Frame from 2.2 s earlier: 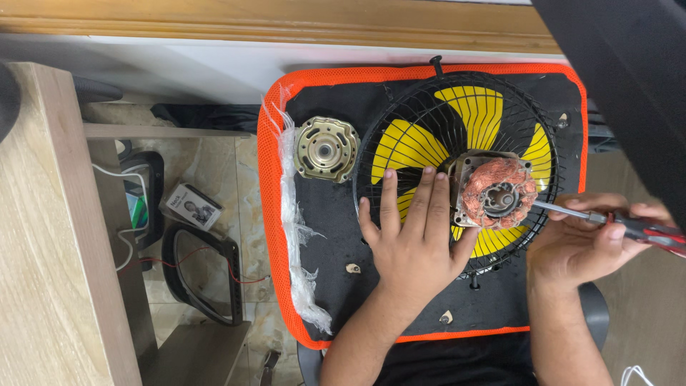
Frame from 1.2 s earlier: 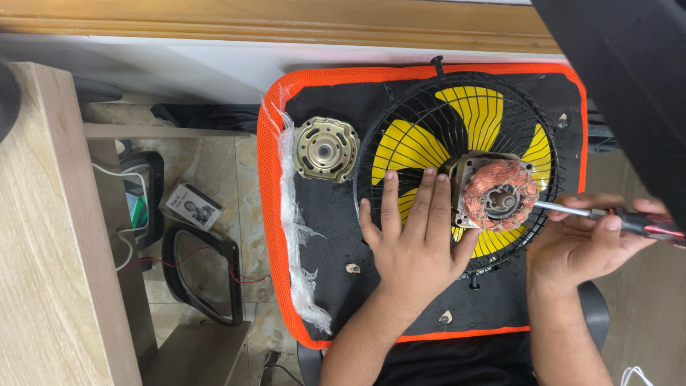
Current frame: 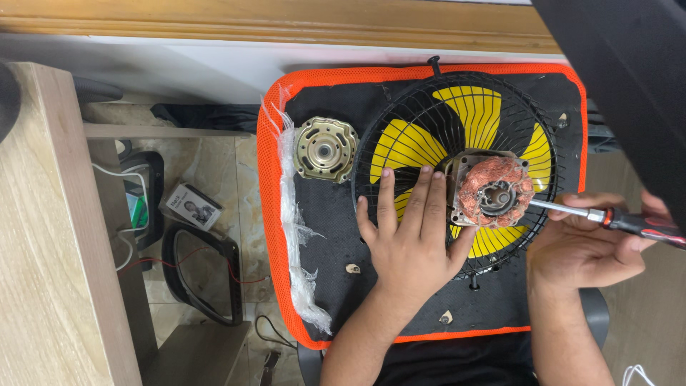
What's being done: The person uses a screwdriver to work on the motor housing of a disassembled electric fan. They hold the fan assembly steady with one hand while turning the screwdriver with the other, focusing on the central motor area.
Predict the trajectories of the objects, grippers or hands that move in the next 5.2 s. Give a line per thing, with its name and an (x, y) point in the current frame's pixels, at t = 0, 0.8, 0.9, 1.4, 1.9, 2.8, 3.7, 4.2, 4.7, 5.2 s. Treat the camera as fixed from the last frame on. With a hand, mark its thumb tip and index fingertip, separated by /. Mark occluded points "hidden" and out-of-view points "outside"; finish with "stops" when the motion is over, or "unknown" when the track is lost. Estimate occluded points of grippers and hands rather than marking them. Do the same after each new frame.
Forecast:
right hand: (635, 237)/(631, 203) (614, 224)/(639, 198) (616, 219)/(637, 201) (621, 230)/(628, 206) (617, 221)/(623, 211) (616, 227)/(628, 205) (615, 219)/(629, 208) (616, 227)/(628, 204) (628, 233)/(630, 202) (613, 220)/(633, 206)

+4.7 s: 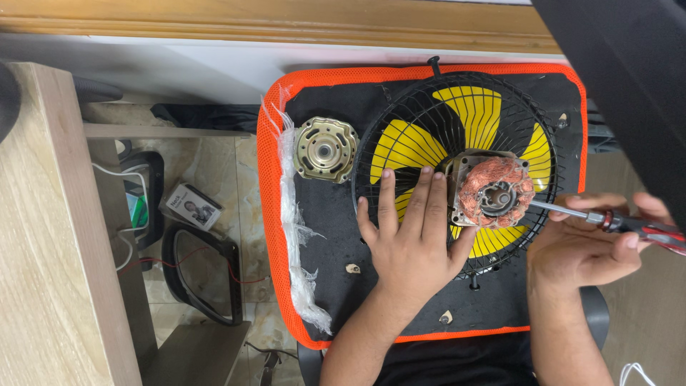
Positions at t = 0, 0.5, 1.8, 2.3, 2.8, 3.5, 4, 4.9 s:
right hand: (629, 233)/(631, 203) (614, 221)/(634, 206) (630, 232)/(626, 212) (616, 231)/(630, 205) (607, 221)/(609, 213) (618, 219)/(625, 208) (618, 219)/(629, 205) (611, 224)/(631, 205)

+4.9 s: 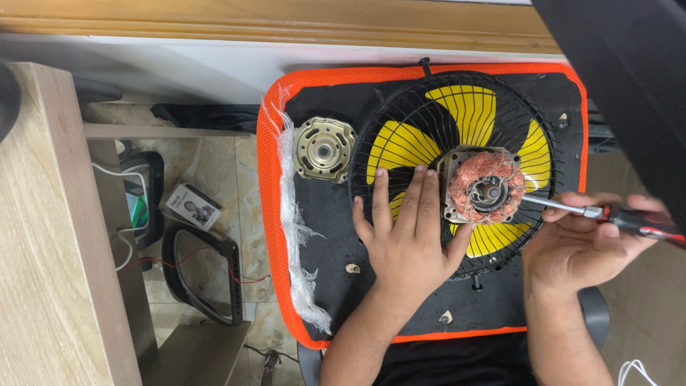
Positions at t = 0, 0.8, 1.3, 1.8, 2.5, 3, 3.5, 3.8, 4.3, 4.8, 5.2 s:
right hand: (609, 223)/(629, 204) (606, 225)/(623, 208) (607, 222)/(616, 213) (614, 236)/(624, 204) (612, 229)/(625, 206) (609, 224)/(613, 215) (613, 236)/(627, 203) (612, 225)/(623, 208) (618, 234)/(612, 214) (618, 241)/(617, 212) (616, 231)/(619, 207)

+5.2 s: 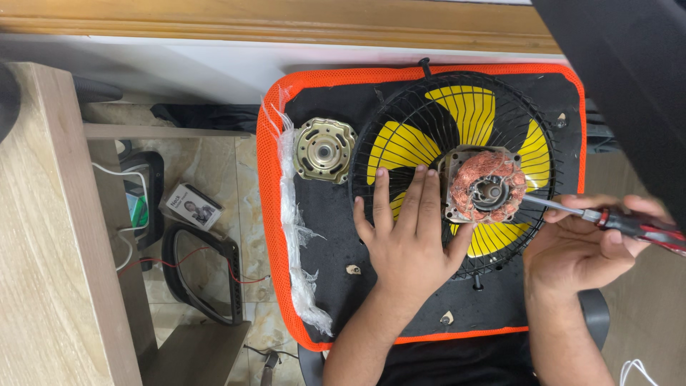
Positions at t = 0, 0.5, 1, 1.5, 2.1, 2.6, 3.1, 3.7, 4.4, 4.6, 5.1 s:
right hand: (616, 232)/(619, 207) (614, 226)/(618, 212) (620, 229)/(618, 210) (610, 225)/(614, 213) (597, 219)/(620, 206) (599, 220)/(620, 207) (600, 215)/(618, 210) (622, 235)/(611, 213) (623, 234)/(628, 213) (626, 229)/(638, 210) (618, 227)/(619, 216)

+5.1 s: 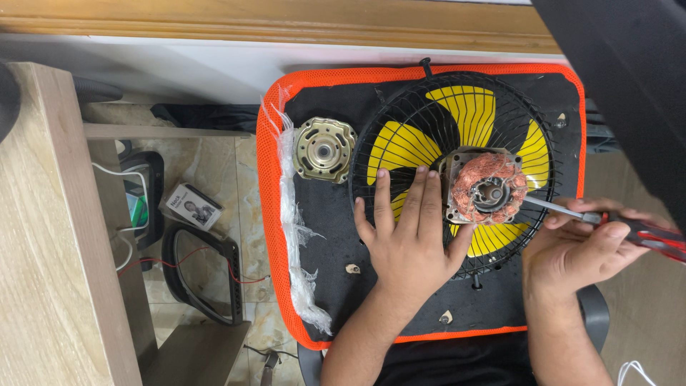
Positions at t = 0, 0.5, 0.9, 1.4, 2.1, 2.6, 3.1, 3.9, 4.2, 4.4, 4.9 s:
red and black screwdriver: (608, 222) (607, 224) (604, 224) (604, 219) (600, 234) (599, 235) (597, 236) (605, 230) (600, 225) (597, 222) (597, 211)
left hand: (470, 218)/(432, 174) (470, 218)/(432, 175) (468, 217)/(428, 175) (468, 218)/(429, 174) (469, 218)/(429, 174) (468, 218)/(429, 174) (468, 217)/(428, 173) (396, 203)/(368, 170) (405, 201)/(382, 173) (407, 201)/(384, 174) (410, 202)/(386, 176)
right hand: (618, 228)/(619, 217) (625, 239)/(620, 212) (614, 218)/(608, 215) (623, 231)/(608, 215) (603, 240)/(604, 218) (596, 241)/(598, 226) (608, 248)/(589, 221) (645, 253)/(611, 228) (634, 245)/(606, 222) (625, 241)/(595, 219) (623, 231)/(579, 218)

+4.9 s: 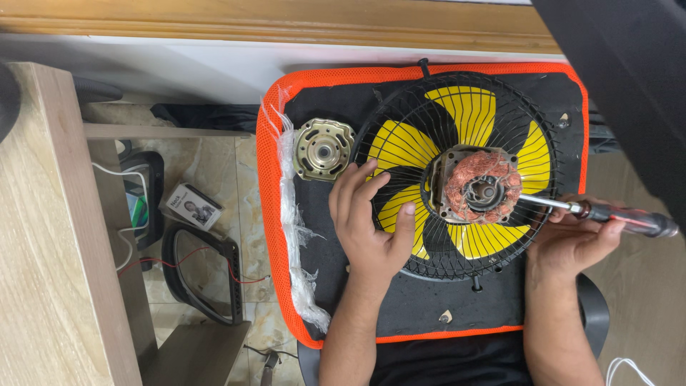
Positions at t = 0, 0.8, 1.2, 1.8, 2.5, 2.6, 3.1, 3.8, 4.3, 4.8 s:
red and black screwdriver: (595, 211) (592, 214) (594, 213) (593, 209) (579, 213) (579, 212) (580, 204) (581, 210) stops
right hand: (621, 231)/(577, 218) (632, 237)/(579, 221) (631, 234)/(587, 213) (621, 227)/(593, 197) (622, 227)/(580, 205) (616, 224)/(580, 205) (614, 220)/(568, 218) (615, 225)/(575, 218) (610, 227)/(585, 209) (613, 231)/(591, 198)

